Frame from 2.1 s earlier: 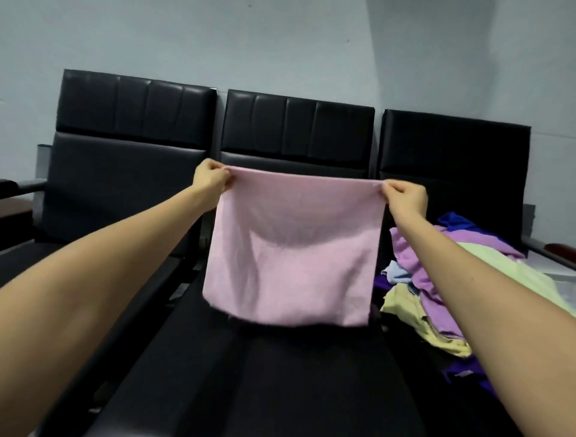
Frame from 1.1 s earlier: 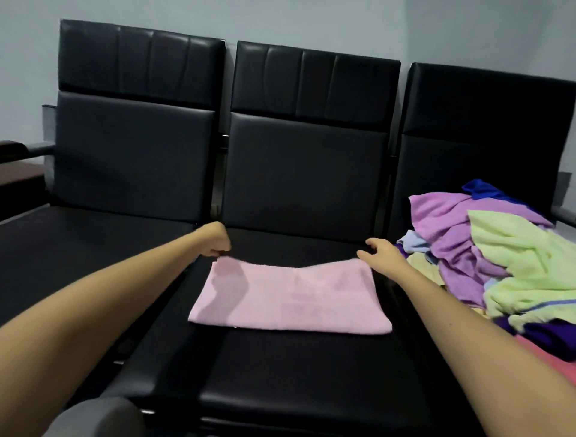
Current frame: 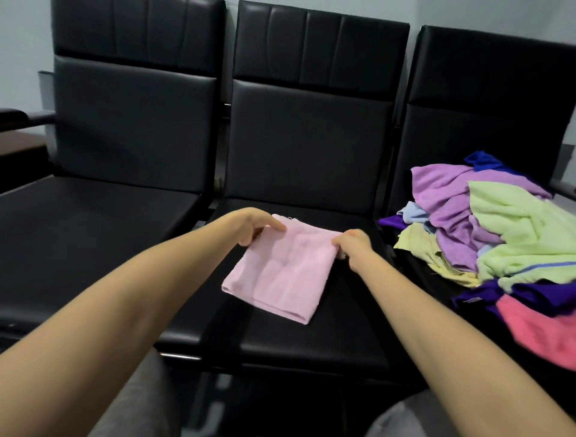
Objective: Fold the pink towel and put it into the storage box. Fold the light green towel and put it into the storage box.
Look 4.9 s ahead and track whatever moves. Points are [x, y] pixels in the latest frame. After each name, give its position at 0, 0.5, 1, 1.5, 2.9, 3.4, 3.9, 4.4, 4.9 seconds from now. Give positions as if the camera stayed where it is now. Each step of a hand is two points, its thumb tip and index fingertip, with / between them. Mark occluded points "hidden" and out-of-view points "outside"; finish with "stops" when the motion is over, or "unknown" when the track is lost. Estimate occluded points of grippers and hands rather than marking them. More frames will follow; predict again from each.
light pink towel: [286, 268] [312, 197] [300, 256] [303, 257] outside outside outside outside hidden
light green striped towel: [524, 234] [524, 234] [524, 234] [524, 234] [524, 234] [524, 234] [524, 234] [524, 234] [527, 222]
left hand: [286, 236]/[277, 239] [291, 156]/[285, 159] [266, 271]/[255, 259] [285, 244]/[270, 240] outside unknown
right hand: [331, 245]/[333, 240] [356, 175]/[358, 162] [347, 284]/[344, 282] [323, 245]/[332, 255] outside outside outside [562, 288]/[560, 311] [570, 266]/[573, 237]

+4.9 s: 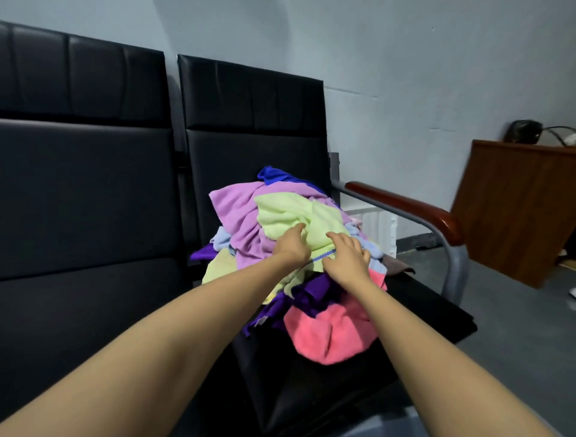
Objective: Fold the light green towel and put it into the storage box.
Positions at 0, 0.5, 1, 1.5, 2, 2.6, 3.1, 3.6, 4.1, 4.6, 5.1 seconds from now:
light green striped towel: [304, 223] [303, 222] [237, 198] [42, 335] [31, 328] [45, 334] [25, 338] [10, 342] outside [21, 357] [53, 294]
left hand: [305, 247]/[299, 222] [277, 179]/[281, 183] [183, 108]/[179, 116] [42, 249]/[43, 242] outside [5, 401]/[19, 376] outside outside outside outside outside
right hand: [328, 256]/[326, 230] [301, 237]/[339, 204] [238, 156]/[228, 152] [79, 260]/[117, 251] [57, 358]/[48, 351] [64, 372]/[50, 370] [114, 333]/[109, 336] [101, 310]/[113, 292] [56, 261]/[73, 254] [80, 331]/[82, 328] [114, 242]/[113, 237]

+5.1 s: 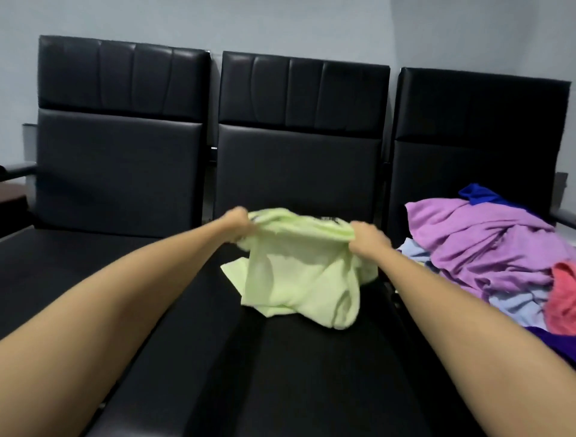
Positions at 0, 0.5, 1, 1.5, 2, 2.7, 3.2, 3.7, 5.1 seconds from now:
light green striped towel: [301, 268] [318, 194] [326, 372] [317, 342] [316, 355] [315, 350] [308, 350] [313, 342] [316, 305]
left hand: [253, 229]/[248, 229] [250, 134]/[255, 137] unknown
right hand: [355, 241]/[349, 235] [387, 171]/[377, 163] [395, 368]/[389, 367] [357, 283]/[364, 280] [369, 283]/[373, 295] [365, 287]/[358, 279] [340, 299]/[339, 298] [360, 266]/[359, 268] [389, 229]/[392, 235]

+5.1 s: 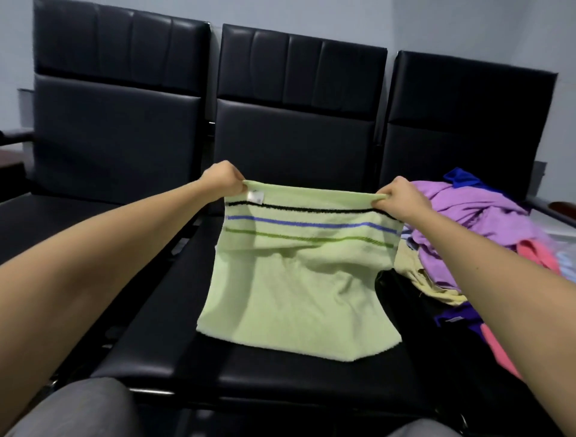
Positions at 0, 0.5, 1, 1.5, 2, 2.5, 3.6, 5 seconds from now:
light green striped towel: [304, 270] [298, 283] [298, 198] [306, 251] [293, 297] [288, 292] [285, 299] [282, 286]
left hand: [241, 187]/[243, 188] [236, 227]/[234, 234] [239, 139]/[249, 134] [218, 186]/[216, 193] [211, 247]/[211, 248] [300, 292]/[307, 282] [264, 276]/[257, 273] [258, 288]/[249, 287]
right hand: [374, 204]/[376, 209] [367, 238]/[368, 234] [387, 162]/[374, 157] [398, 228]/[399, 232] [370, 263]/[364, 266] [332, 274]/[328, 267] [317, 278]/[323, 281] [318, 303]/[330, 301]

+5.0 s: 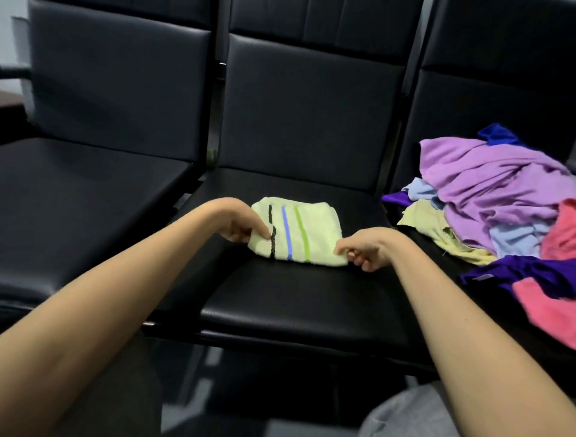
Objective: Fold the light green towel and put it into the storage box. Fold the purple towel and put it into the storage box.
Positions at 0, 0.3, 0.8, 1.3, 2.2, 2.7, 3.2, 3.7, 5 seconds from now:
light green striped towel: [298, 232] [297, 235] [300, 232] [310, 236] outside outside outside outside hidden
dark purple towel: [527, 273] [527, 273] [527, 273] [527, 273] [527, 273] [527, 273] [527, 273] [527, 273] [493, 229]
left hand: [271, 236]/[261, 234] [271, 211]/[252, 219] [276, 202]/[265, 215] [302, 214]/[294, 216] outside outside outside outside [535, 170]/[556, 164]
right hand: [334, 254]/[348, 251] [327, 216]/[330, 233] [333, 219]/[336, 222] [330, 225]/[339, 228] outside outside outside outside [545, 166]/[547, 157]

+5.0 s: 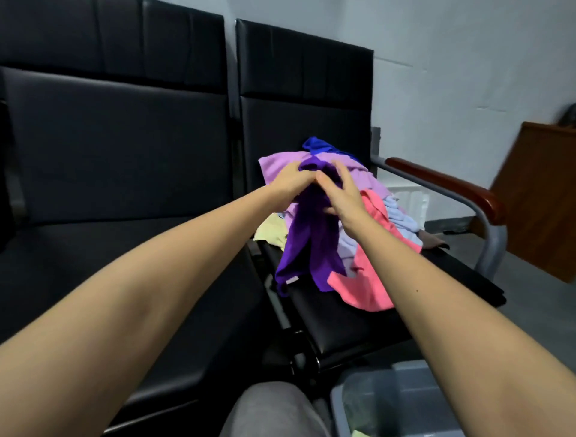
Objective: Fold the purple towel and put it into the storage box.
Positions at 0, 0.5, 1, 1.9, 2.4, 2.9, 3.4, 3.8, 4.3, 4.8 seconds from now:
dark purple towel: [311, 230] [232, 218] [158, 249] [167, 256] [128, 180] [118, 296] [133, 285] [131, 276] [131, 298] [123, 299]
left hand: [314, 180]/[323, 174] [206, 147]/[202, 144] [125, 192]/[111, 197] [64, 221]/[76, 227] [4, 144]/[26, 128] outside [69, 250]/[68, 228] [129, 267]/[124, 256] [62, 271]/[58, 272] [94, 271]/[73, 275]
right hand: [316, 177]/[321, 168] [248, 185]/[239, 185] [134, 231]/[138, 214] [192, 226]/[192, 225] [192, 158]/[186, 151] [199, 268]/[180, 276] [178, 246]/[195, 233] [192, 249]/[198, 240] [175, 274]/[189, 268] [171, 268]/[165, 269]

